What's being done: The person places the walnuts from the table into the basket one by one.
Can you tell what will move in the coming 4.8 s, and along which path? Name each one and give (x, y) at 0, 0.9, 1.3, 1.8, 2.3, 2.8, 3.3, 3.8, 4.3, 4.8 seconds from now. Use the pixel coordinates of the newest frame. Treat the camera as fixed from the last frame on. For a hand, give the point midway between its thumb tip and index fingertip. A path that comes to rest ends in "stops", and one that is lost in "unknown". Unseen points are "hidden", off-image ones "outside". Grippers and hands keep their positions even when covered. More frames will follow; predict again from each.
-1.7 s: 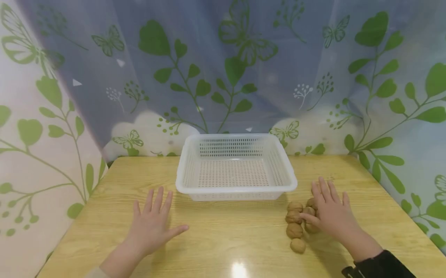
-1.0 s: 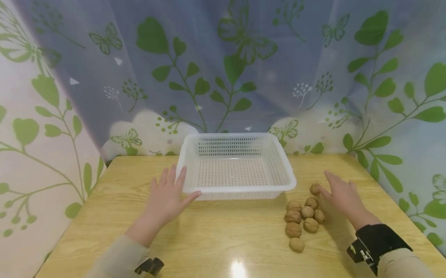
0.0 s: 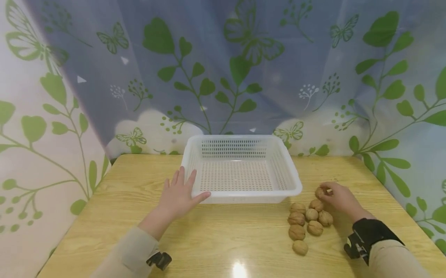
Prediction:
small brown walnut: (321, 192) (321, 178) (309, 167) (286, 159) (265, 151) (242, 143) (216, 147) (208, 160) (208, 164) (208, 164)
right hand: (315, 188) (315, 175) (304, 165) (282, 158) (262, 150) (240, 143) (217, 146) (209, 159) (225, 146) (282, 150)

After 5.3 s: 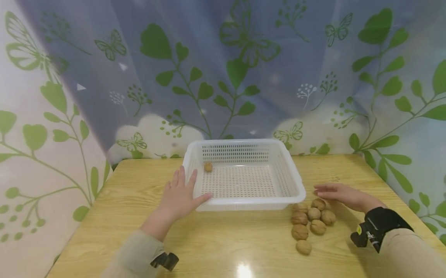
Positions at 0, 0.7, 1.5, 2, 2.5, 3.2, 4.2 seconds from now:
brown walnut: (318, 204) (318, 203) (324, 192) (314, 169) (278, 152) (239, 147) (217, 166)
right hand: (313, 186) (314, 197) (319, 186) (309, 165) (275, 149) (238, 144) (216, 164)

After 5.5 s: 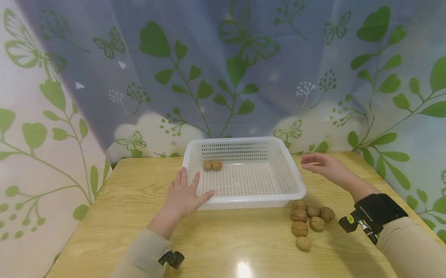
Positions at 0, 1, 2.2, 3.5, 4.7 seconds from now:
tan walnut: (327, 214) (328, 213) (322, 183) (251, 143) (228, 164)
right hand: (298, 161) (322, 206) (316, 178) (250, 143) (228, 163)

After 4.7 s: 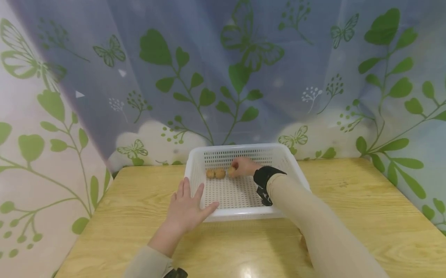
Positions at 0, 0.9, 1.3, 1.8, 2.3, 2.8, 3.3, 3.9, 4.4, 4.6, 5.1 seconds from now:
pale round walnut: (323, 221) (323, 221) (323, 221) (323, 221) (323, 220) (326, 213) (316, 181) (276, 158) (253, 147) (248, 155) (243, 168)
right hand: (231, 170) (260, 154) (290, 167) (319, 202) (319, 212) (320, 206) (311, 176) (273, 155) (251, 146) (246, 153) (240, 166)

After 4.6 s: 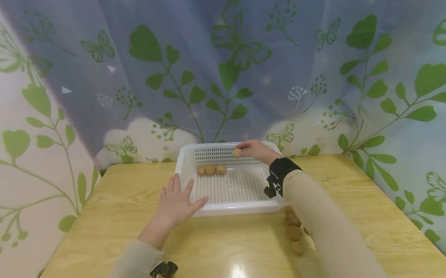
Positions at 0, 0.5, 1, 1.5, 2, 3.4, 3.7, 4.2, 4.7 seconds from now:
pale round walnut: (238, 152) (232, 164) stops
golden tan walnut: (311, 227) (311, 227) (311, 227) (311, 227) (311, 227) (313, 222) (317, 212) (313, 189) (285, 163)
right hand: (235, 150) (230, 163) (231, 162) (254, 150) (288, 174) (306, 217) (310, 208) (307, 185) (281, 162)

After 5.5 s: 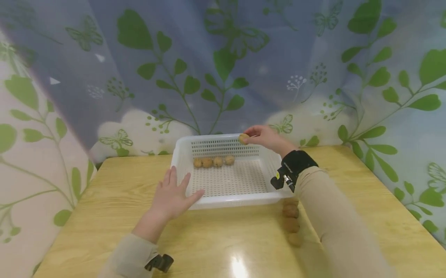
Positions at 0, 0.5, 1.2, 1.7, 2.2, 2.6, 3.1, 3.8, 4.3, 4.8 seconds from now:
golden tan walnut: (244, 138) (242, 154) (244, 158) stops
oval brown walnut: (291, 202) (291, 202) (291, 202) (291, 202) (291, 202) (291, 202) (291, 202) (291, 201) (302, 186) (298, 164)
right hand: (242, 139) (240, 152) (244, 155) (243, 157) (245, 149) (265, 146) (292, 182) (288, 193) (298, 179) (295, 159)

